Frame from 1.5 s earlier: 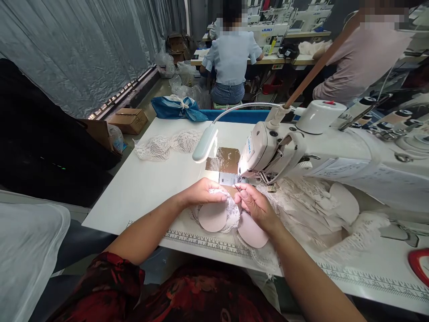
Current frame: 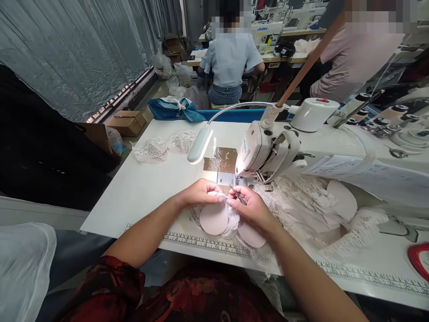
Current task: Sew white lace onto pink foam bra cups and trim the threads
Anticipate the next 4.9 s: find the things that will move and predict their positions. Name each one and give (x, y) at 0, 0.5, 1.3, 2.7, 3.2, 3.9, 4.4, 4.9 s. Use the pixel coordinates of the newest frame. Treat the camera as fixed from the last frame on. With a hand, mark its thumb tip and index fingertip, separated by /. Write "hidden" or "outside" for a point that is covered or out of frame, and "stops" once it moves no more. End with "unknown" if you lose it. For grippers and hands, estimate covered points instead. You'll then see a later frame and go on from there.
pink foam bra cup with white lace: (214, 217) (220, 211) (227, 211) (221, 183) (221, 180) (218, 179) (215, 210) (220, 221)
pink foam bra cup with white lace: (252, 232) (254, 233) (251, 231) (248, 227) (248, 226) (249, 225) (249, 229) (254, 243)
left hand: (225, 201)/(220, 200) (213, 187)/(207, 190) (233, 205)/(234, 190) (232, 195)/(238, 189) (232, 191)/(238, 188) (229, 189)/(234, 182) (212, 195)/(208, 195) (223, 200)/(219, 201)
right hand: (229, 199)/(231, 197) (237, 198)/(236, 200) (241, 202)/(236, 198) (243, 202)/(234, 193) (244, 201)/(234, 191) (243, 202)/(232, 190) (240, 199)/(233, 192) (231, 201)/(229, 201)

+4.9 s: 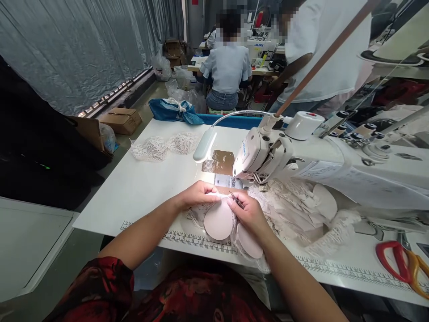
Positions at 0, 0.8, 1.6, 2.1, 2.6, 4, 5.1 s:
left hand: (222, 199)/(217, 200) (221, 197)/(224, 198) (224, 196)/(224, 198) (224, 197)/(224, 199) (224, 195)/(221, 201) (226, 208)/(226, 196) (224, 194)/(225, 197)
right hand: (228, 200)/(226, 201) (229, 203)/(226, 191) (231, 203)/(229, 190) (230, 204)/(228, 191) (235, 203)/(229, 193) (229, 202)/(224, 194) (232, 201)/(230, 188)

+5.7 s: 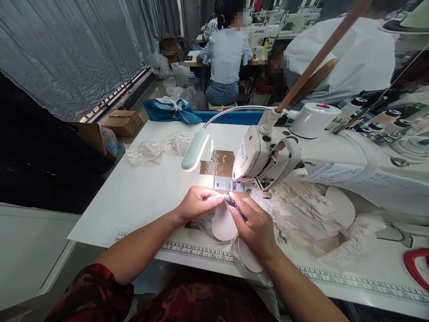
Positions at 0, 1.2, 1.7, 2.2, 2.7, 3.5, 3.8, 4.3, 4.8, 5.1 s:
right hand: (232, 207)/(230, 193) (233, 207)/(229, 193) (233, 205)/(229, 191) (232, 205)/(229, 191) (232, 205)/(229, 191) (233, 205)/(229, 191) (233, 207)/(228, 192) (233, 209)/(230, 193) (227, 207)/(221, 194) (231, 205)/(226, 194)

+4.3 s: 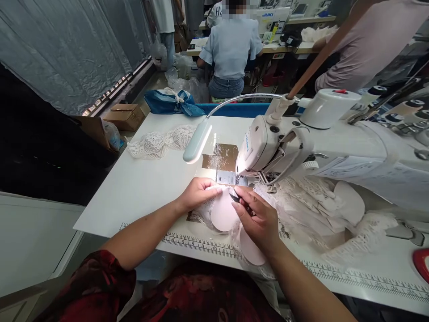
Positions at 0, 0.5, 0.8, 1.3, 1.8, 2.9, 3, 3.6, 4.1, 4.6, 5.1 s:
pink foam bra cup with white lace: (223, 210) (220, 215) (217, 215) (209, 221) (209, 221) (215, 222) (215, 222) (219, 229) (203, 221) (169, 215) (132, 142)
pink foam bra cup with white lace: (253, 246) (251, 248) (250, 245) (250, 248) (248, 249) (247, 253) (247, 252) (256, 257) (252, 254) (215, 225) (169, 141)
small dark thread snips: (239, 199) (234, 201) (240, 199) (236, 209) (231, 204) (242, 200) (241, 199) (243, 203) (257, 209) (236, 204) hidden
left hand: (224, 190)/(220, 194) (222, 193)/(225, 194) (221, 193)/(223, 197) (220, 206)/(222, 204) (218, 204)/(220, 204) (181, 206)/(181, 205) (181, 203)/(183, 201) (231, 205)/(227, 205) (216, 202)/(216, 202) (170, 200)/(169, 202) (152, 141)/(152, 135)
right hand: (235, 203)/(232, 188) (229, 201)/(223, 188) (233, 199)/(228, 189) (227, 211)/(223, 202) (227, 206)/(223, 200) (231, 205)/(232, 201) (231, 205)/(231, 201) (233, 206)/(229, 199) (242, 214)/(242, 196) (229, 207)/(222, 210) (185, 149)/(179, 141)

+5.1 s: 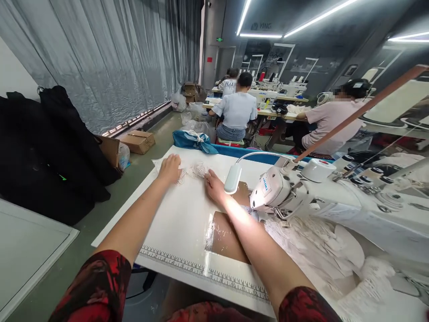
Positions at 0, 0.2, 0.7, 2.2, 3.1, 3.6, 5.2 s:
pink foam bra cup with white lace: (168, 168) (173, 172) (173, 176) stops
pink foam bra cup with white lace: (199, 173) (207, 177) (219, 189) (204, 170) stops
small dark thread snips: hidden hidden hidden (262, 276) outside outside (319, 312)
pink foam bra cup with lace and mesh: (349, 246) (349, 246) (349, 246) (349, 246) outside (301, 299) (178, 221)
white lace-covered bra cup: (373, 282) (373, 282) (373, 282) (373, 282) outside outside (218, 235)
left hand: (180, 170)/(182, 164) (191, 183)/(188, 170) (210, 187)/(210, 182) (375, 297)/(395, 289) (424, 278)/outside (286, 284)/(303, 298) (179, 211)/(175, 201)
right hand: (209, 181)/(203, 173) (217, 196)/(209, 190) (228, 206)/(218, 202) (269, 279)/(262, 275) outside outside (236, 250)/(228, 245)

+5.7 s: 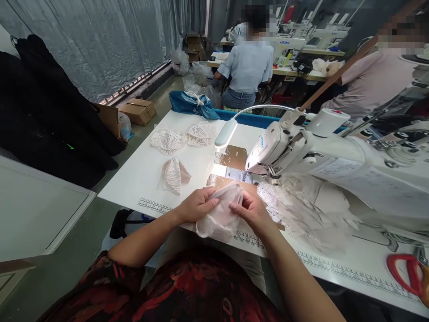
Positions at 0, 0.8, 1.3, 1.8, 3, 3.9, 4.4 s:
white lace-covered bra cup: (222, 210) (274, 230) (237, 227) (245, 231) (247, 206) (237, 222) (246, 222)
left hand: (221, 199)/(222, 203) (189, 186)/(190, 177) (221, 226)/(235, 208) (234, 239)/(238, 197) unknown
right hand: (230, 202)/(228, 202) (285, 229)/(273, 218) (239, 232)/(236, 234) (236, 234)/(232, 227) (256, 211)/(254, 219) (235, 214)/(237, 221) (243, 209)/(243, 216)

